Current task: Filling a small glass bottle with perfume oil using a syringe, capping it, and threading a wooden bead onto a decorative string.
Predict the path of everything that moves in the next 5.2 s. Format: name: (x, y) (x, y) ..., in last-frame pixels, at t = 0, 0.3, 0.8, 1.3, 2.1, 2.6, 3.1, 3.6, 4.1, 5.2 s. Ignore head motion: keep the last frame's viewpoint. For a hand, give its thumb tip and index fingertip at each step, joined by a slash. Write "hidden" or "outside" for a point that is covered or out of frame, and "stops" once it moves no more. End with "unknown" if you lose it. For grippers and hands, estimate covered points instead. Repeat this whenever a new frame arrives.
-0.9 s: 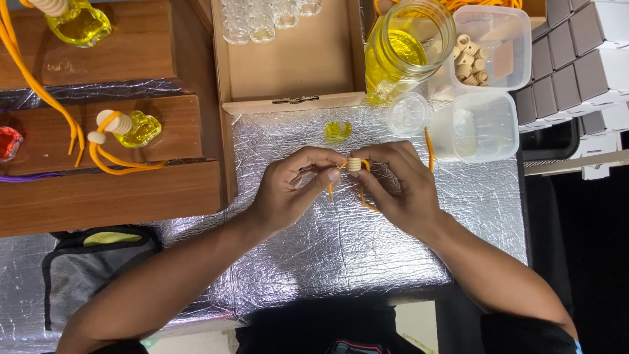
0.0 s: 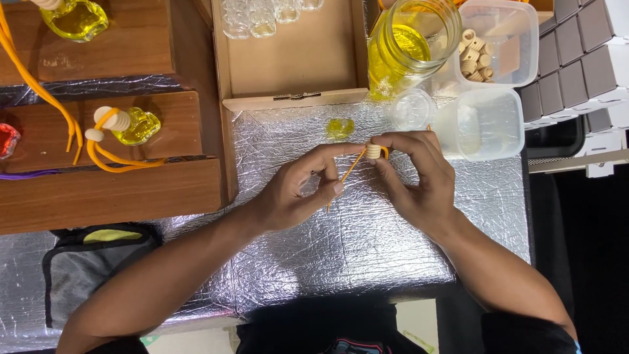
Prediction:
ribbed wooden bead cap: (374, 151) (376, 149) (355, 167) (362, 160) (368, 156) (359, 162) (364, 159) (369, 156) (351, 180) (356, 182)
orange string: (385, 152) (389, 150) (370, 167) (377, 162) (381, 158) (376, 167) (378, 160) (384, 160) (368, 178) (347, 192)
left hand: (339, 185)/(358, 148) (337, 194)/(360, 149) (336, 174)/(347, 160) (339, 179)/(352, 155) (335, 185)/(354, 154) (336, 182)/(350, 157) (337, 185)/(352, 157) (337, 190)/(355, 153) (328, 173)/(345, 141) (348, 198)/(346, 184)
right hand: (376, 154)/(375, 137) (380, 151)/(380, 136) (358, 168)/(355, 154) (365, 161)/(364, 149) (368, 160)/(368, 144) (360, 166)/(359, 151) (363, 163)/(363, 148) (369, 159)/(369, 143) (349, 181)/(349, 167) (349, 194)/(345, 174)

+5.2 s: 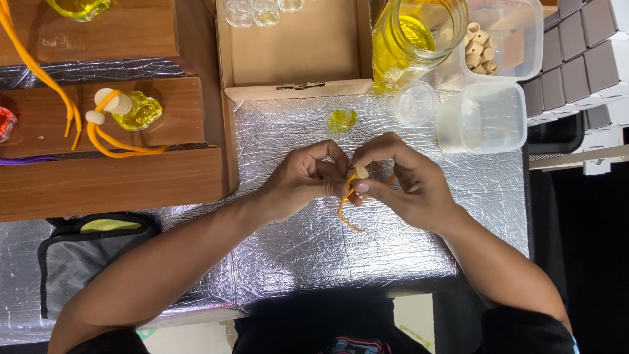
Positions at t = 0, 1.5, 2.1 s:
ribbed wooden bead cap: (361, 173) (373, 147) (354, 152)
orange string: (351, 183) (363, 148) (365, 178)
left hand: (352, 189)/(350, 175) (357, 206)/(358, 208) (337, 161)/(345, 148)
right hand: (353, 185)/(349, 164) (370, 151)/(374, 138) (352, 162)/(352, 145)

